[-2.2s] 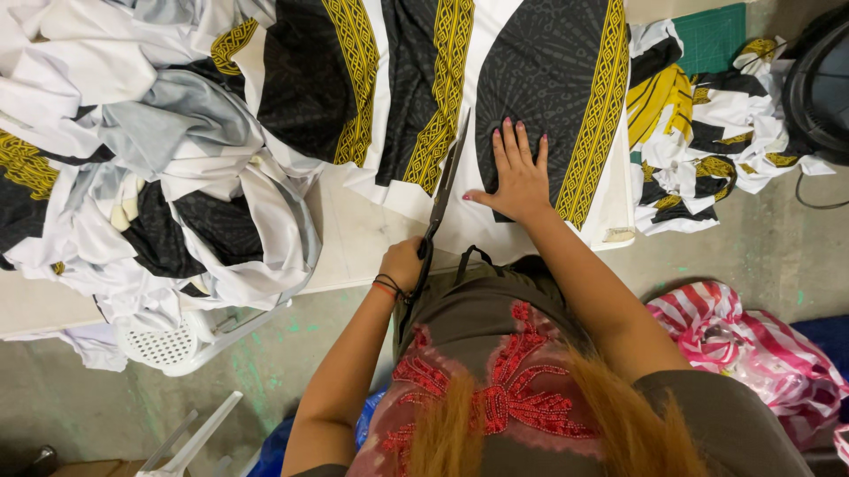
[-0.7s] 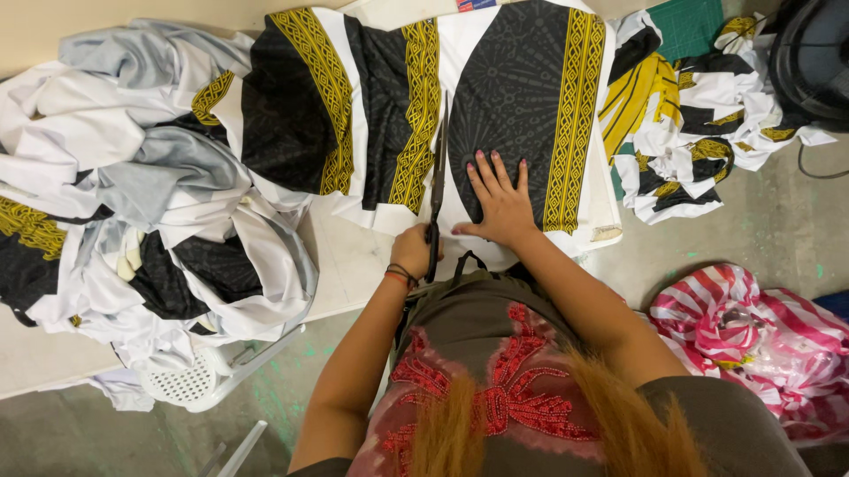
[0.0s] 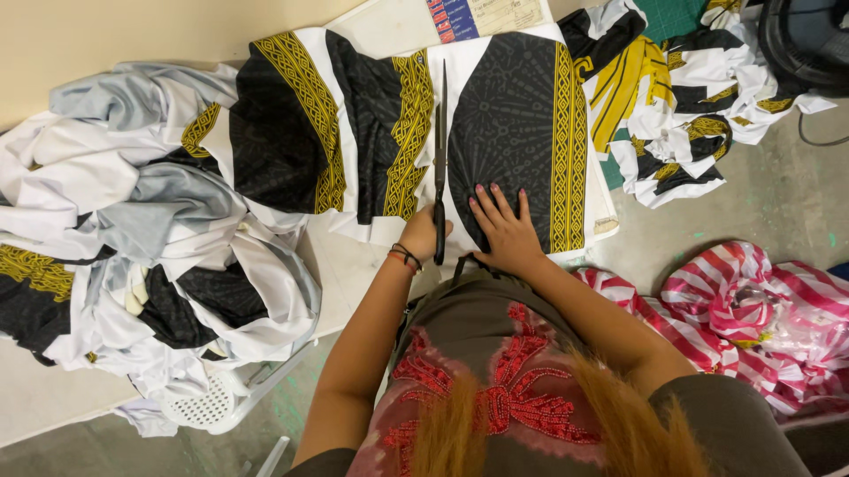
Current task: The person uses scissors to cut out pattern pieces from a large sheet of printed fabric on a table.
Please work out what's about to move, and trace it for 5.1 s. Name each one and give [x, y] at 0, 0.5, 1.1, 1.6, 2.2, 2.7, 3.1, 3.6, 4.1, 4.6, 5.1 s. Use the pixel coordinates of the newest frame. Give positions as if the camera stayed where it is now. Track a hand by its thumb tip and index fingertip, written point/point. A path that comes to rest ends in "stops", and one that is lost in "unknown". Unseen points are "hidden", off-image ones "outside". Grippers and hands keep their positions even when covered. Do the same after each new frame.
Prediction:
large black tailor's scissors: [440, 166] [448, 150] [471, 146] [483, 162] [472, 174] [470, 182] stops
large white fabric sheet with black and gold print: [338, 130] [338, 130] [338, 130] [338, 130] [338, 130] [343, 150] [347, 148] [394, 42] [406, 124] [404, 118] [407, 114]
black fabric panel with gold band: [517, 143] [525, 159] [549, 169] [704, 143] hidden hidden hidden hidden hidden hidden hidden
left hand: [449, 225]/[444, 220] [450, 211]/[444, 208] [454, 202]/[450, 196] [438, 219]/[425, 212] [452, 224]/[426, 205] [416, 246]/[424, 228] [415, 226]/[408, 217] [189, 96]/[188, 80] [149, 253]/[119, 237] [250, 254]/[245, 226] [282, 230]/[277, 208]
right hand: [469, 256]/[474, 199] [493, 241]/[483, 223] [529, 221]/[538, 198] [762, 122]/[770, 109] [548, 154]/[540, 137] [447, 222]/[436, 215] [413, 230]/[394, 204] unknown

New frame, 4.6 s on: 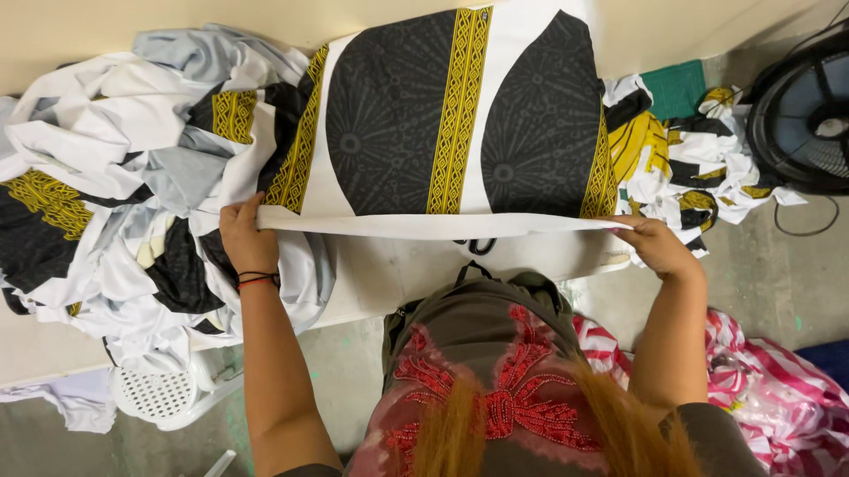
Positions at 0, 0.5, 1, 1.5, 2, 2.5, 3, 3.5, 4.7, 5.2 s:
large black tailor's scissors: [478, 245] [478, 245] [478, 245] [478, 245] [478, 245] [410, 227] [419, 268] [420, 254] [436, 225] [442, 207]
large white fabric sheet with black and gold print: [444, 119] [445, 118] [466, 52] [421, 105] [414, 105] [397, 105] stops
black fabric panel with gold band: hidden hidden hidden [500, 100] [513, 94] [523, 108] stops
left hand: [258, 224]/[260, 194] [294, 208]/[294, 186] [308, 54]/[299, 49] [323, 160]/[327, 133] [431, 196]/[423, 181] [405, 270]/[402, 241] [435, 323]/[428, 301] [430, 301]/[423, 293] [446, 272]/[439, 267] [452, 257]/[447, 253]
right hand: [618, 232]/[609, 222] [654, 208]/[656, 194] unknown

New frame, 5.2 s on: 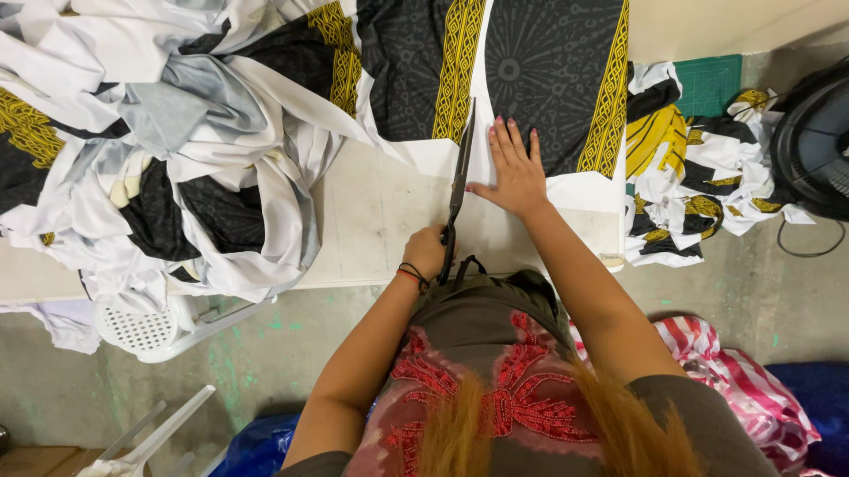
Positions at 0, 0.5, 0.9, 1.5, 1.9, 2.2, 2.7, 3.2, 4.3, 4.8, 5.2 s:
large black tailor's scissors: [458, 192] [470, 173] [477, 161] [485, 146] [489, 148] [492, 143] [486, 152] [449, 207] [461, 198] [455, 203] [469, 178]
large white fabric sheet with black and gold print: [418, 73] [418, 73] [418, 73] [418, 73] [418, 73] [418, 73] [418, 73] [425, 95] [432, 110] [429, 105] [429, 102]
black fabric panel with gold band: [554, 93] [554, 93] [554, 93] [554, 93] [554, 93] [554, 93] [564, 112] [559, 162] [566, 170] [567, 163] [568, 148]
left hand: [456, 242]/[450, 237] [464, 227]/[458, 226] [468, 217]/[464, 215] [475, 204]/[467, 202] [479, 204]/[470, 204] [478, 201]/[474, 202] [469, 208]/[468, 205] [423, 252]/[418, 246] [437, 255]/[430, 242] [421, 263]/[416, 244] [444, 237]/[434, 225]
right hand: [467, 191]/[495, 128] [471, 193]/[499, 132] [471, 197]/[499, 135] [474, 205]/[499, 144] [477, 215]/[499, 154] [475, 220]/[500, 162] [545, 177]/[571, 141] [537, 237]/[566, 209] [503, 87]/[502, 96] [511, 86]/[507, 85] unknown

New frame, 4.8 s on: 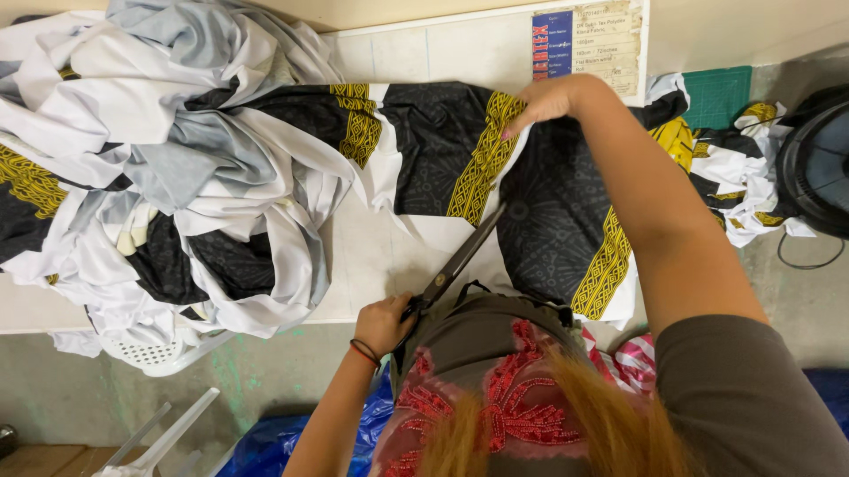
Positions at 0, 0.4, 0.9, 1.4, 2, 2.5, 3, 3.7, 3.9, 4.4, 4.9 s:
large black tailor's scissors: [448, 272] [463, 243] [402, 268] [428, 274] [440, 281] [474, 256] [483, 241] [488, 230] [498, 214] [500, 198] [503, 181]
black fabric panel with gold band: [564, 219] [566, 205] [568, 187] [571, 199] stops
left hand: [415, 313]/[410, 293] [439, 284]/[428, 270] [383, 312]/[374, 304] [406, 331]/[402, 308] [429, 334]/[423, 307] [466, 305]/[462, 287] [474, 299]/[471, 285] [481, 283]/[477, 278] [490, 272]/[485, 268] [497, 257]/[491, 247] [496, 238]/[495, 230]

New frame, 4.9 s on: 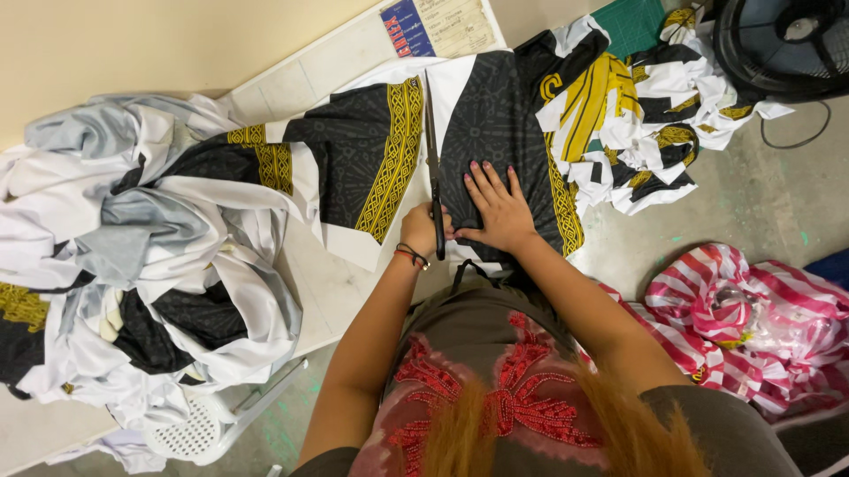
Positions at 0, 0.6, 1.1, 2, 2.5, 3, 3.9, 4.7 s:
large black tailor's scissors: [434, 166] [434, 145] [418, 145] [433, 132] [422, 154] [422, 154] [449, 175] [363, 256]
large white fabric sheet with black and gold print: [338, 162] [338, 162] [338, 162] [338, 162] [338, 162] [338, 162] [338, 162] [358, 182]
black fabric panel with gold band: [497, 156] [497, 156] [509, 174] [464, 217] [519, 234] [634, 172] hidden hidden
left hand: [447, 217]/[447, 211] [449, 193]/[448, 189] [426, 189]/[414, 188] [441, 210]/[446, 194] [481, 209]/[505, 198] [473, 227]/[462, 206] [460, 236]/[436, 208] [359, 202]/[360, 195]
right hand: [458, 236]/[470, 176] [468, 238]/[475, 191] [548, 181]/[547, 165] [542, 229]/[532, 196] [547, 237]/[535, 199] [659, 182]/[645, 176] [440, 217]/[428, 211] [363, 239]/[357, 198]

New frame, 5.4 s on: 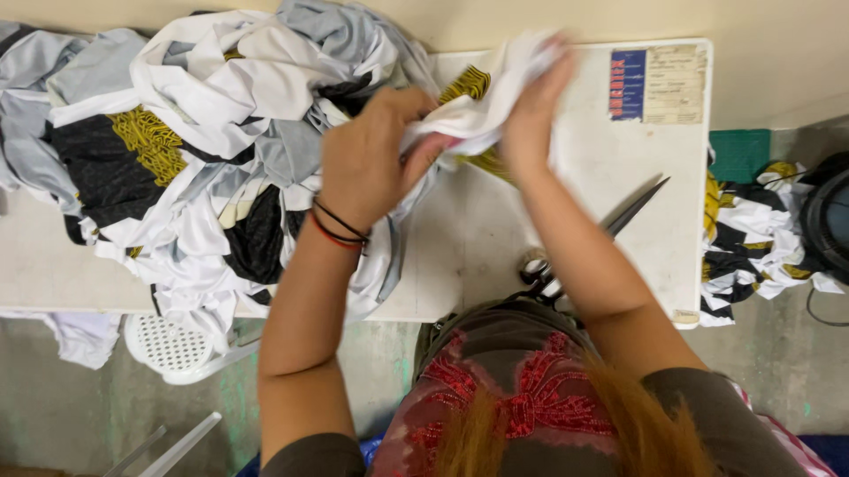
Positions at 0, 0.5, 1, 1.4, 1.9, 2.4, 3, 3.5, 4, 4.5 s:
large black tailor's scissors: [604, 232] [604, 232] [604, 232] [604, 232] [604, 232] [604, 232] [546, 238] [521, 241] [540, 240] [484, 310]
large white fabric sheet with black and gold print: [471, 113] [519, 14] [522, 48] [437, 121] [407, 139] [426, 132] [413, 108] [396, 135] [406, 149] [419, 154]
left hand: [437, 145]/[416, 113] outside [117, 42]/[113, 28] [175, 136]/[178, 133] [142, 172]/[143, 161] [176, 120]/[170, 107] [239, 127]/[235, 125] [540, 296]/[535, 280] [505, 273]/[514, 245] [460, 371]/[452, 344]

